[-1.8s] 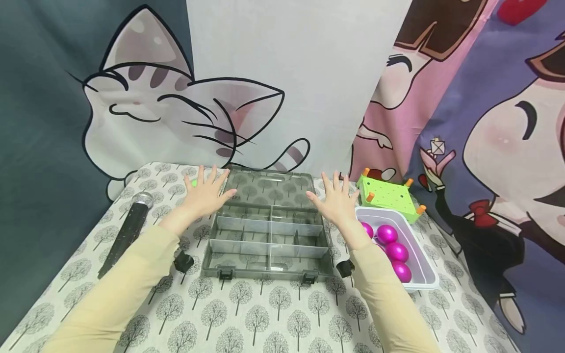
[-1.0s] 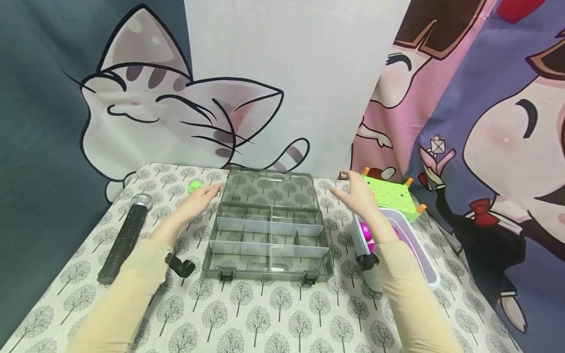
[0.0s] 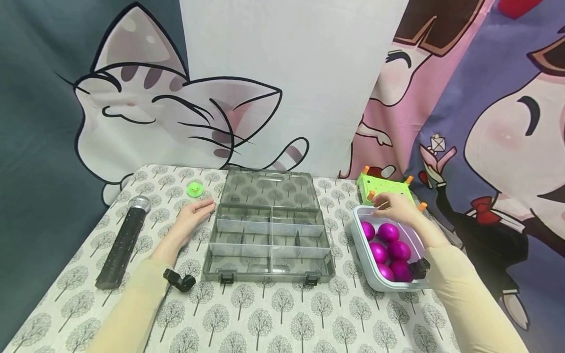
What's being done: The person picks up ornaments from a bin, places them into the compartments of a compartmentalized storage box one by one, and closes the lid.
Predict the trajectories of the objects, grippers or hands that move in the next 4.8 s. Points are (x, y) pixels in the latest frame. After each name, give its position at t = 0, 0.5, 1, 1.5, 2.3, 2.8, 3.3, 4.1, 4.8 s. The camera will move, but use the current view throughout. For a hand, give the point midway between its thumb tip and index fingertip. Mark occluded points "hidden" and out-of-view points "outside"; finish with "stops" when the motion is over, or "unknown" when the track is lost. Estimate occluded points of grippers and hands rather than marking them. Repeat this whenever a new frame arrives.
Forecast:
magenta ball ornament: (365, 230) (365, 230) (365, 230) (365, 229) (369, 226) (374, 220) (376, 205) (323, 180) (269, 186)
right hand: (372, 210) (371, 222) (365, 228) (364, 231) (365, 229) (373, 223) (376, 205) (322, 182) (267, 188)

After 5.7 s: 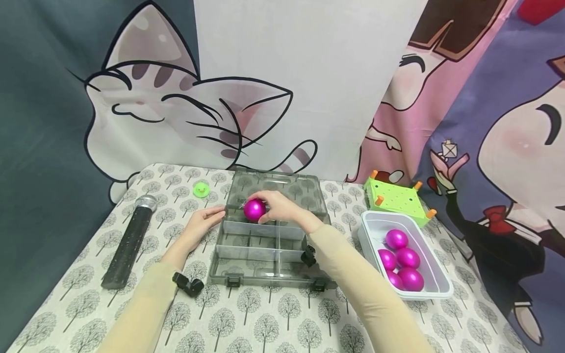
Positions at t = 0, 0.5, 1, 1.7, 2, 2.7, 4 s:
right hand: (252, 212) (252, 215) (253, 216) (257, 202) (271, 191) (336, 176) (390, 222)

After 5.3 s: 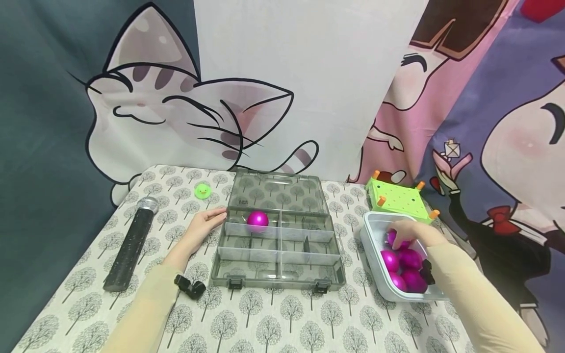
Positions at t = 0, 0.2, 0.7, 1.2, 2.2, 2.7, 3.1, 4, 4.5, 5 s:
magenta ball ornament: (397, 239) (396, 236) (395, 234) (392, 226) (355, 189) (325, 191) (318, 199) (308, 214) (307, 216) (300, 224)
right hand: (394, 243) (393, 244) (389, 241) (386, 229) (350, 191) (321, 192) (311, 200) (302, 218) stops

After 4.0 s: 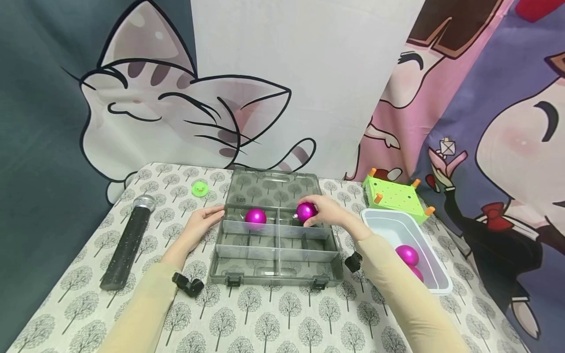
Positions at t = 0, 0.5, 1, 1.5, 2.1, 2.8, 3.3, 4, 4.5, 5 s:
magenta ball ornament: (306, 212) (305, 214) (298, 222) stops
right hand: (300, 216) (299, 218) (299, 219) (300, 215) (315, 198) (350, 198) (374, 207) (378, 237) (378, 251) (380, 260)

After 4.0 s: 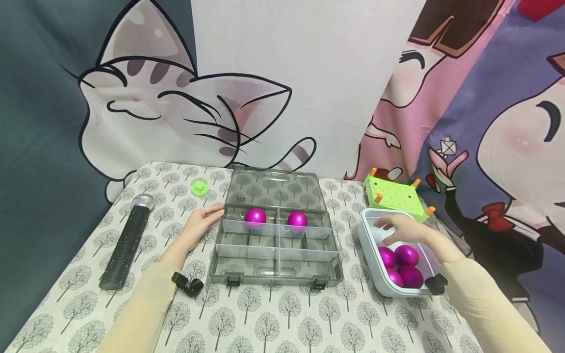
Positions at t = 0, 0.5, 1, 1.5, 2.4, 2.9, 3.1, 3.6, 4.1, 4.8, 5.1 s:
magenta ball ornament: (385, 257) (385, 257) (387, 256) (387, 254) (384, 232) (385, 209) (379, 202) (348, 187) (305, 183) (256, 194) (243, 205)
right hand: (378, 237) (379, 251) (381, 260) (383, 261) (381, 233) (382, 208) (377, 201) (345, 186) (302, 182) (250, 194) (236, 206)

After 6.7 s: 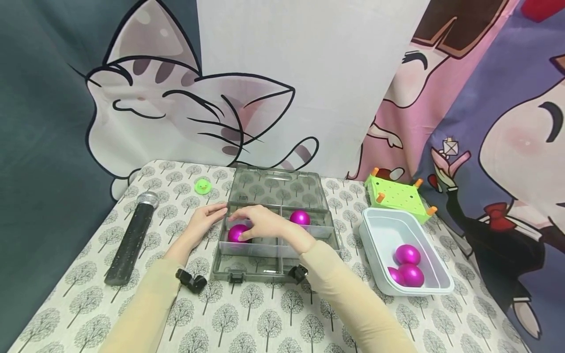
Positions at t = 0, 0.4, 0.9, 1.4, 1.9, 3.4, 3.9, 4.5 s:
right hand: (232, 229) (244, 224) (283, 197) (337, 190) (370, 200) (395, 249) (401, 257) (404, 259)

